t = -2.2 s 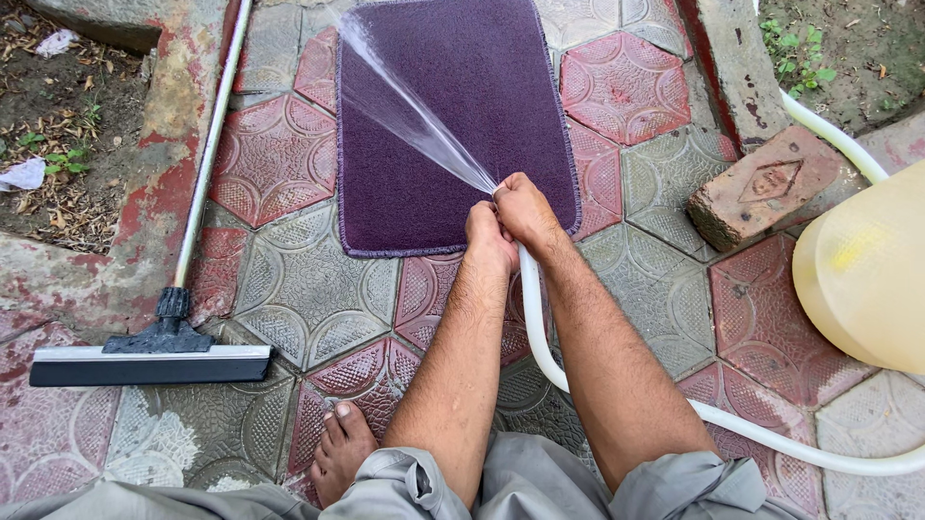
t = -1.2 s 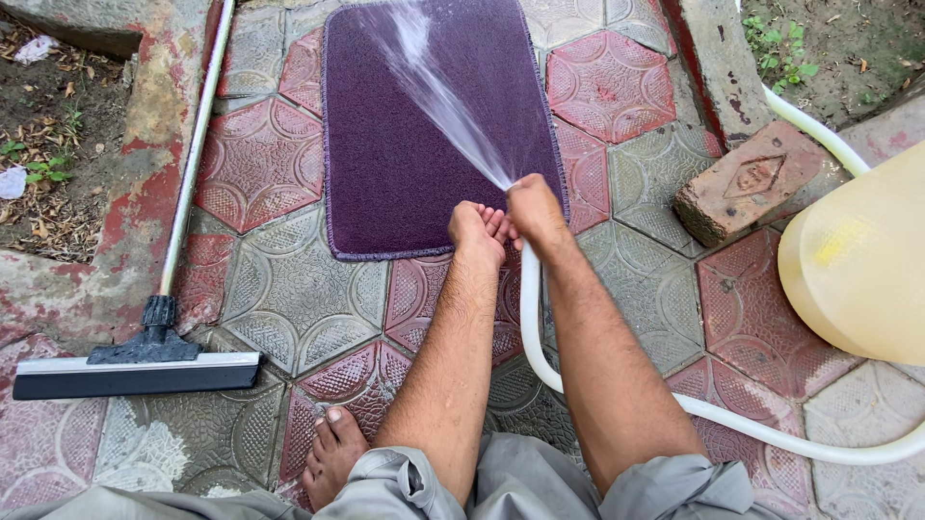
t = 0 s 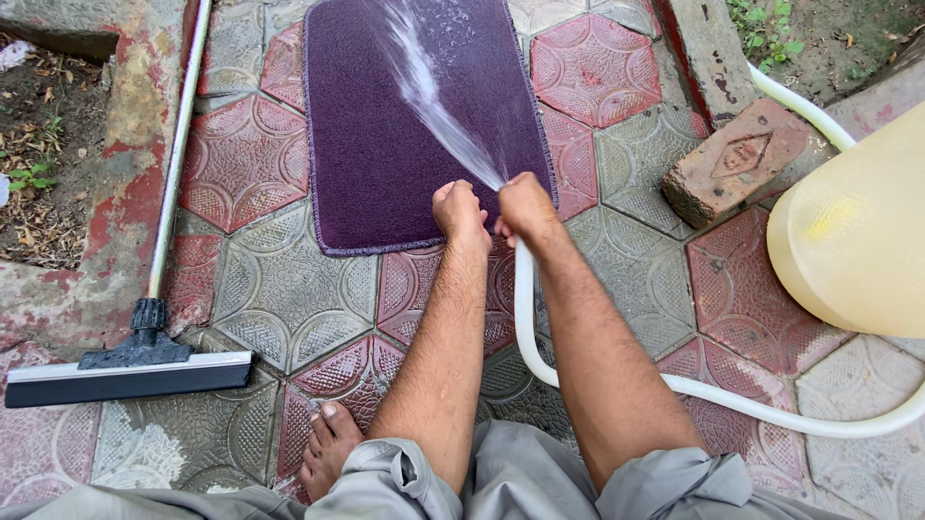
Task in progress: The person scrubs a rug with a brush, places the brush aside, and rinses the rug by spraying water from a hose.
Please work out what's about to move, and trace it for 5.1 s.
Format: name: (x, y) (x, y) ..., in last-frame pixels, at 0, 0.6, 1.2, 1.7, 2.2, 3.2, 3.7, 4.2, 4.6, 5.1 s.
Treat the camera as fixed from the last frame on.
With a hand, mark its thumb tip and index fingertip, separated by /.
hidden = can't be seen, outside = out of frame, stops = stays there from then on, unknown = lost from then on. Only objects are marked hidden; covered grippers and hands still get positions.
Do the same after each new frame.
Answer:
white water hose: (529, 355) (543, 336) (601, 269) (600, 334) (629, 357) (864, 471) (856, 474) (847, 474) (851, 476) (862, 482)
left hand: (464, 182)/(464, 180) (459, 177)/(447, 174) (428, 133)/(412, 121) (444, 170)/(431, 159) (448, 178)/(438, 168) (394, 209)/(386, 196) (372, 214)/(351, 213) (353, 244)/(322, 242) (378, 225)/(330, 242) (440, 200)/(414, 200)
right hand: (510, 190)/(503, 196) (514, 143)/(514, 148) (507, 56)/(517, 57) (549, 125)/(552, 127) (569, 170)/(570, 186) (491, 207)/(488, 213) (464, 212)/(473, 216) (443, 224)/(456, 229) (473, 221)/(477, 226) (552, 208)/(554, 228)

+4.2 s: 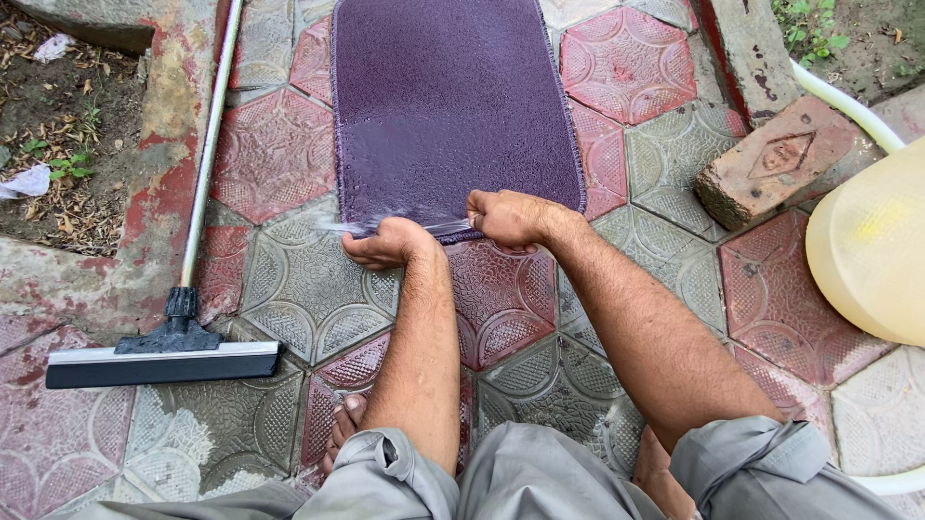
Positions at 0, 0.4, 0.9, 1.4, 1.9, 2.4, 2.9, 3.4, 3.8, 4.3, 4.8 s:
white water hose: (889, 484) (893, 486) (903, 493) (910, 494) (880, 502) (871, 489) (868, 491) (855, 486) (811, 446) (802, 446) (777, 438)
left hand: (378, 237)/(348, 235) (403, 219)/(355, 235) (465, 194)/(438, 194) (482, 193)/(479, 188) (485, 191)/(478, 188) (483, 193)/(481, 192) (474, 195)/(470, 190) (454, 199)/(437, 191) (433, 193)/(416, 189) (425, 201)/(410, 201) (429, 199)/(415, 197)
right hand: (469, 219)/(482, 224) (500, 217)/(502, 221) (578, 205)/(580, 224) (623, 196)/(620, 216) (599, 168)/(611, 156) (585, 163)/(592, 152) (568, 178)/(572, 175) (515, 185)/(521, 181) (476, 173)/(481, 161) (490, 179)/(497, 166) (511, 165)/(518, 150)

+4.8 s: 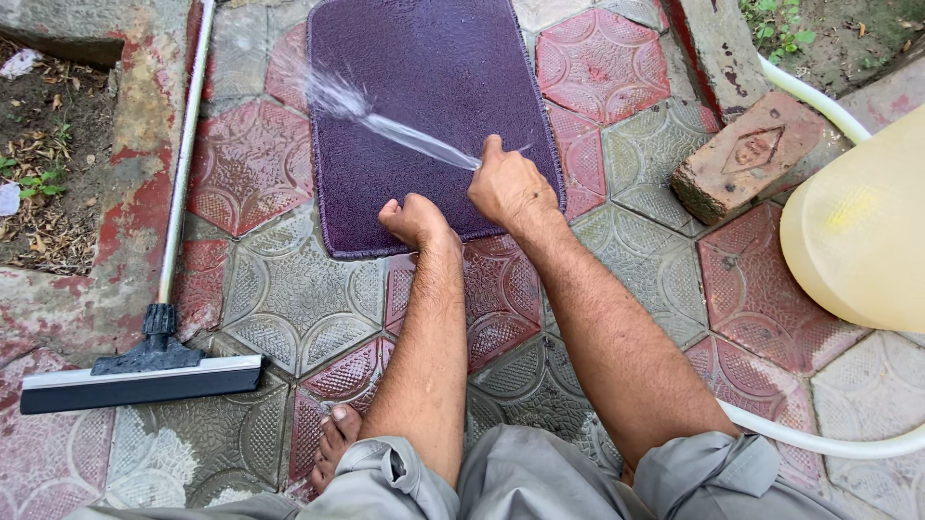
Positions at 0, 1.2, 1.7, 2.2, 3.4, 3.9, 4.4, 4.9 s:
white water hose: (759, 426) (581, 322) (584, 318) (582, 317) (718, 410) (718, 410) (557, 308) (571, 313)
left hand: (410, 204)/(396, 203) (417, 197)/(399, 196) (417, 200)/(397, 197) (418, 201)/(399, 197) (434, 191)/(414, 192) stops
right hand: (488, 167)/(495, 152) (572, 167)/(587, 148) (578, 158)/(594, 145) (569, 140)/(616, 140) (493, 167)/(502, 156) (493, 163)/(505, 153) (516, 153)/(528, 148) (559, 146)/(570, 145)

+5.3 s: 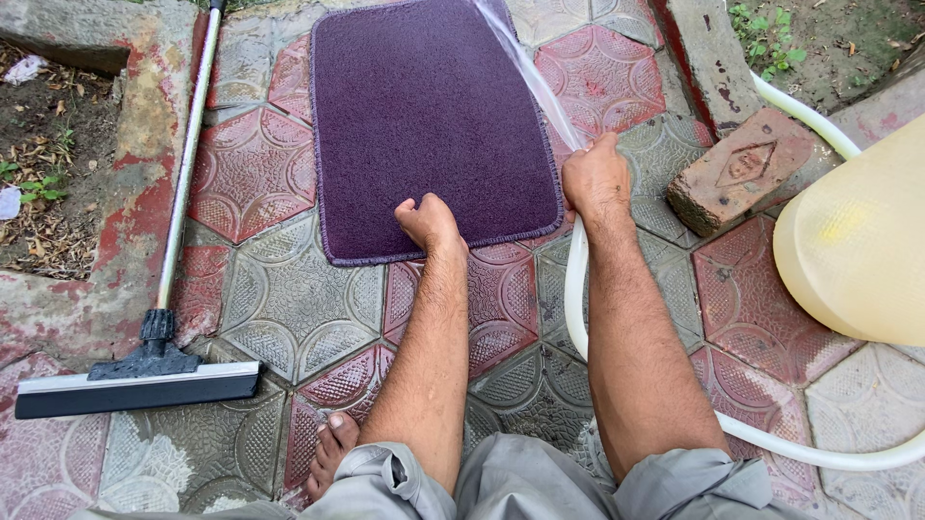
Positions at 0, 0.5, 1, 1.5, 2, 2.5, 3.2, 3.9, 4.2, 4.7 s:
white water hose: (575, 325) (574, 325) (563, 321) (557, 316) (560, 319) (572, 326) (574, 327) (561, 320) (553, 317) (547, 312)
right hand: (582, 157)/(594, 157) (589, 158)/(601, 158) (544, 156)/(555, 156) (511, 165)/(521, 162) (537, 166)/(545, 164) (578, 161)/(595, 157) (571, 173)/(582, 161) (532, 168)/(539, 169) (514, 171)/(523, 172) (500, 179)/(510, 172)

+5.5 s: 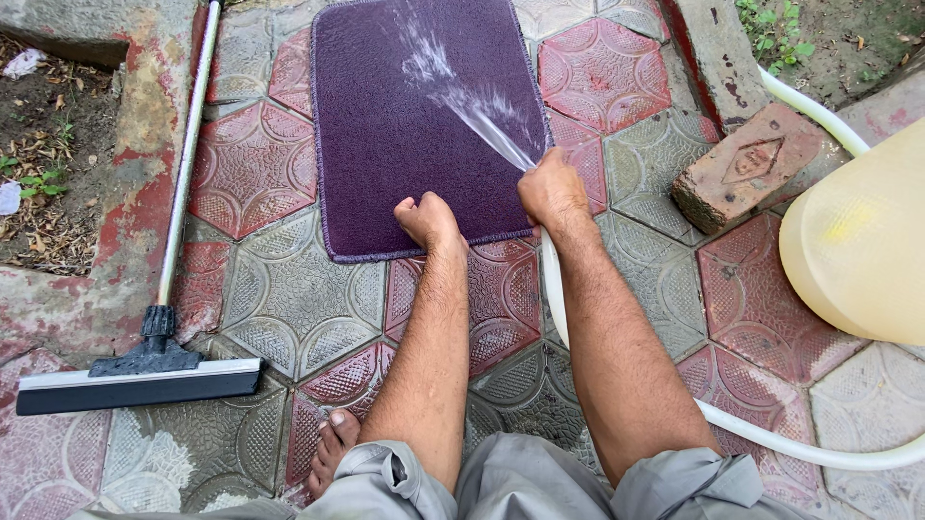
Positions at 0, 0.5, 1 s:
right hand: (536, 174)/(548, 169) (581, 160)/(606, 149) (568, 189)/(586, 176)

